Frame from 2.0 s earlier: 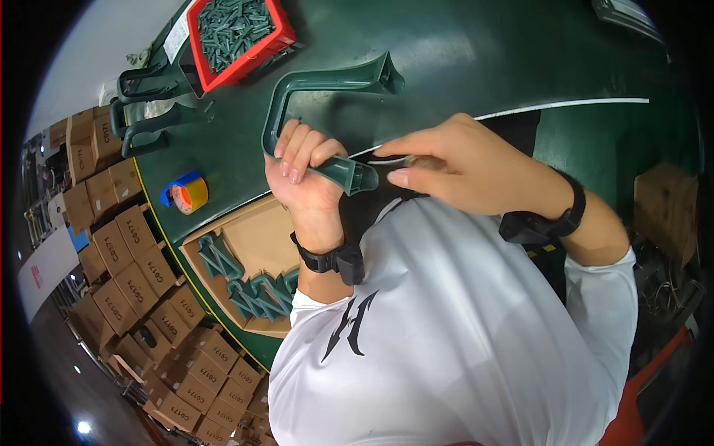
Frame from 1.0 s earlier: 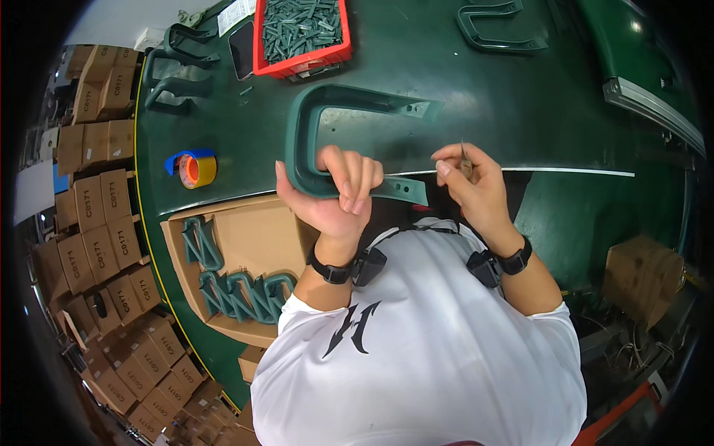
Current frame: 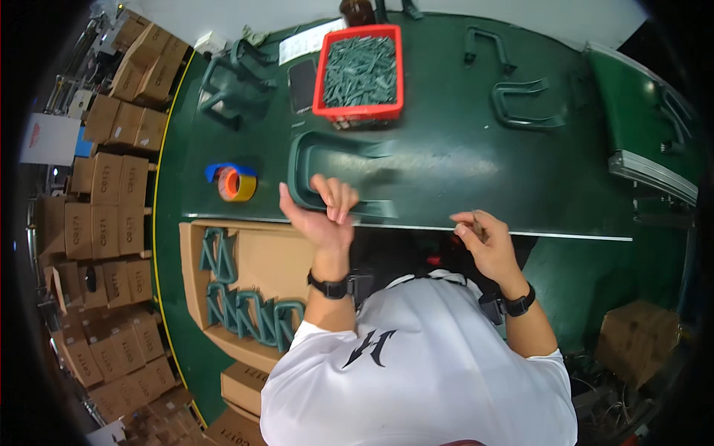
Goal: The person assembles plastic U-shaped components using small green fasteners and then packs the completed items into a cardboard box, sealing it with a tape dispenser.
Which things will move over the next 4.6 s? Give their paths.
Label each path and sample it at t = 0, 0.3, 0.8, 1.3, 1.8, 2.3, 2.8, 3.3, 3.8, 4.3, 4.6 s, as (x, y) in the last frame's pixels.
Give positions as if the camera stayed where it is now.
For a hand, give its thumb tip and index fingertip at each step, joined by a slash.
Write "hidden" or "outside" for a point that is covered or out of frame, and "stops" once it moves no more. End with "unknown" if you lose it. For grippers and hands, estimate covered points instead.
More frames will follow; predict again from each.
green U-shaped plastic bracket: (299, 169) (339, 142) (340, 158) stops
green U-shaped plastic bracket: (499, 104) (499, 104) (472, 142) (465, 188) (467, 200) (456, 201) (449, 211) (495, 182) (486, 189) (428, 167) (368, 198)
left hand: (281, 182)/(323, 206) (349, 155)/(329, 167) (399, 168)/(393, 157) (419, 177)/(441, 174) (431, 212)/(450, 204) (438, 208)/(447, 215) (426, 230)/(447, 222) (405, 162)/(416, 125) (451, 190)/(456, 173) (473, 199)/(487, 172) (446, 195)/(454, 166)
right hand: (461, 224)/(457, 224) (507, 143)/(505, 130) (478, 174)/(482, 160) (492, 231)/(508, 175) (484, 234)/(483, 188) (475, 237)/(471, 197) (473, 237)/(467, 201) (514, 222)/(512, 189) (508, 230)/(498, 199) (505, 189)/(506, 159) (535, 210)/(528, 181)

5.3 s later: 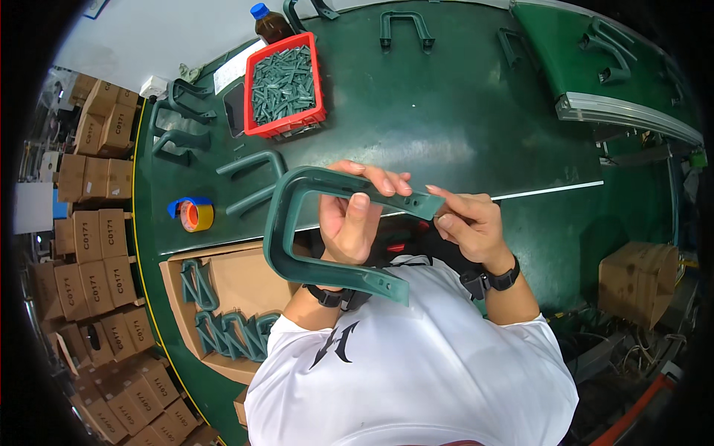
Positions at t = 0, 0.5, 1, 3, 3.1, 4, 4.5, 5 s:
green U-shaped plastic bracket: (280, 217) (286, 217) (284, 218) (375, 188) (366, 185) (305, 158) (310, 159) (299, 157)
small metal trimming knife: (440, 212) (444, 208) (449, 191) (489, 167) (487, 165) (419, 233) (416, 201) (411, 222)
left hand: (362, 198)/(362, 164) (366, 198)/(367, 166) (363, 200)/(363, 171) (328, 243)/(401, 226) (330, 231)/(392, 224) (278, 178)/(319, 197) (287, 177)/(323, 199) (275, 176)/(316, 195)
right hand: (438, 218)/(426, 187) (446, 212)/(428, 191) (451, 194)/(432, 183) (472, 160)/(449, 151) (472, 159)/(447, 152) (422, 240)/(401, 216) (420, 204)/(403, 199) (414, 223)/(408, 211)

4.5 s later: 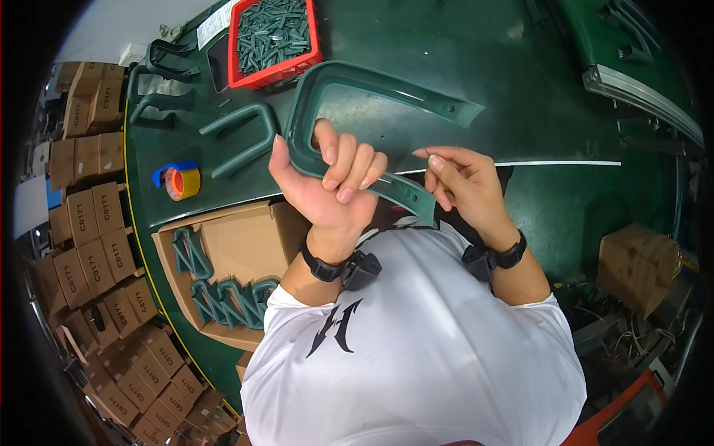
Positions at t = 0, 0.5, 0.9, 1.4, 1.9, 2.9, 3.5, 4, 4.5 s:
green U-shaped plastic bracket: (301, 111) (288, 110) (281, 113) (306, 123) (324, 123) (314, 120) (313, 117) stops
small metal trimming knife: (431, 163) (424, 187) (409, 206) (415, 190) (410, 193) (405, 193) (404, 195) (402, 193) (398, 189)
left hand: (273, 135)/(319, 160) (259, 135)/(309, 156) (257, 132)/(306, 151) (292, 168)/(345, 182) (316, 171)/(357, 181) (299, 162)/(346, 181) (291, 160)/(345, 176) (292, 157)/(345, 175) (292, 153)/(343, 172)
right hand: (435, 166)/(415, 159) (428, 188)/(421, 174) (418, 208)/(409, 200) (423, 192)/(407, 155) (417, 194)/(397, 169) (413, 196)/(392, 178) (410, 196)/(390, 177) (406, 194)/(388, 175) (404, 194)/(387, 176)

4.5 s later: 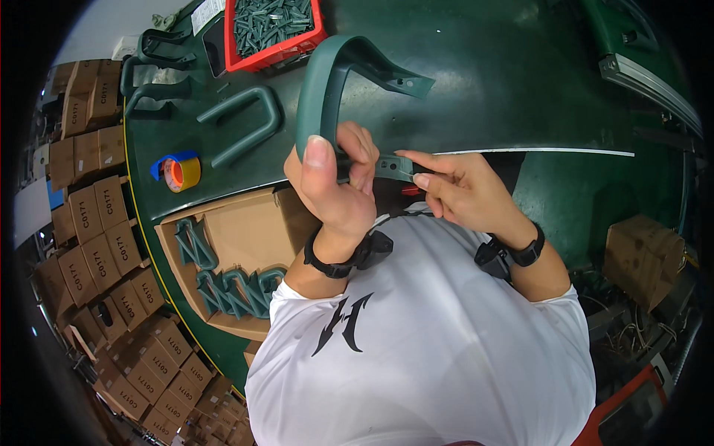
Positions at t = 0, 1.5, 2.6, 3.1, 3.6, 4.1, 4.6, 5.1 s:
green U-shaped plastic bracket: (272, 109) (272, 109) (260, 108) (300, 159) (316, 136) (280, 123) (261, 128) (261, 128)
green U-shaped plastic bracket: (318, 95) (337, 86) (336, 65) (218, 87) (201, 130) stops
green U-shaped plastic bracket: hidden hidden outside outside outside outside (559, 24) outside
small metal trimming knife: (413, 175) (450, 155) hidden hidden hidden hidden hidden hidden
left hand: (296, 141)/(355, 159) (296, 136)/(359, 161) (286, 91)/(284, 84) (331, 152)/(322, 143) (325, 154)/(292, 131) (288, 136)/(268, 122) (277, 123)/(261, 112) (303, 92)/(312, 74)
right hand: (420, 181)/(400, 161) (426, 173)/(435, 159) (480, 146)/(437, 108) (277, 140)/(255, 110) (332, 100)/(321, 67) (541, 1)/outside (547, 30)/(557, 31) (468, 53)/(482, 50)

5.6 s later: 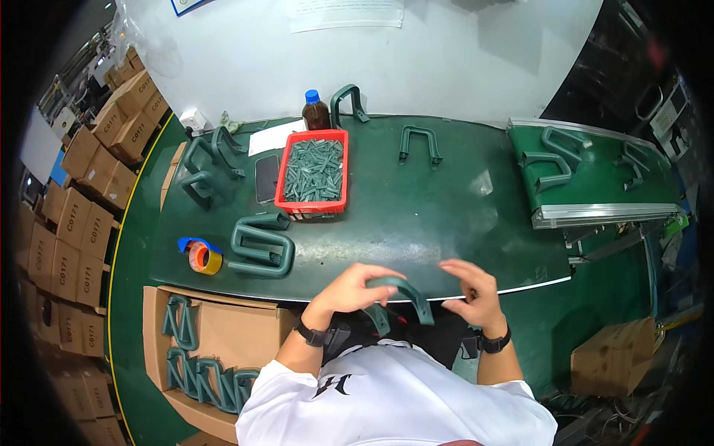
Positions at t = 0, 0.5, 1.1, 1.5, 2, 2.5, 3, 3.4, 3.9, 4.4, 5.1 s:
green U-shaped plastic bracket: (396, 283) (401, 264) (399, 269) (393, 272) (407, 247) (410, 246) (410, 250) (380, 254) (339, 268) (344, 267) (346, 264)
small metal trimming knife: hidden hidden hidden hidden hidden hidden hidden hidden hidden (422, 303) (438, 287)
left hand: (391, 288)/(403, 277) (378, 270)/(398, 272) (386, 274)/(380, 290) (378, 288)/(381, 292) (391, 288)/(399, 270) (388, 283)/(384, 289) (383, 256)/(384, 237) (403, 272)/(419, 260) (369, 271)/(373, 252) stops
right hand: (439, 304)/(442, 269) (426, 293)/(425, 260) (421, 295)/(417, 266) (418, 293)/(413, 268) (431, 274)/(435, 249) (432, 278)/(438, 251) (436, 281)/(436, 254) (422, 277)/(429, 245) (436, 296)/(430, 272) (424, 305)/(414, 282) (439, 284)/(424, 275)

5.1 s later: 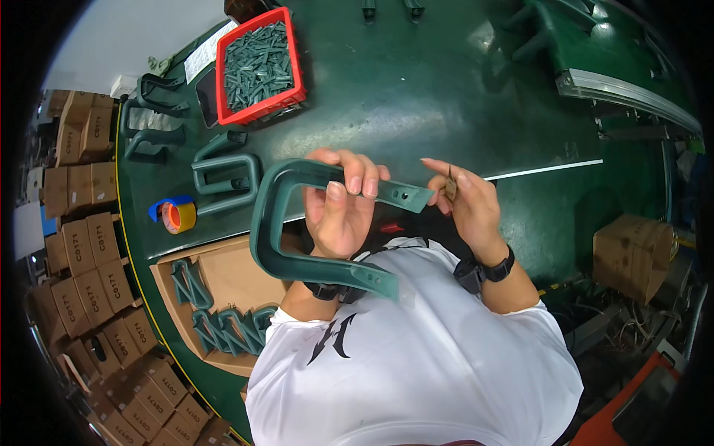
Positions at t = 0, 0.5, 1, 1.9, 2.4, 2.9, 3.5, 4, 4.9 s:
green U-shaped plastic bracket: (266, 214) (270, 231) (267, 232) (278, 151) (284, 149) (293, 148) (281, 148) stops
small metal trimming knife: (451, 182) (428, 194) (410, 205) (414, 219) (416, 227) (407, 192) (412, 210) (411, 218) (405, 215)
left hand: (334, 188)/(334, 156) (339, 193)/(335, 162) (334, 190)/(325, 161) (279, 171)/(322, 214) (286, 169)/(326, 213) (290, 168)/(331, 213) (277, 174)/(327, 212) (278, 167)/(323, 207) (293, 160)/(317, 193)
right hand: (451, 178)/(428, 165) (428, 196)/(429, 184) (412, 212)/(405, 195) (435, 204)/(416, 175) (419, 230)/(396, 207) (412, 200)/(393, 196) (414, 212)/(405, 200) (414, 219)/(408, 209) (410, 216)/(395, 196)

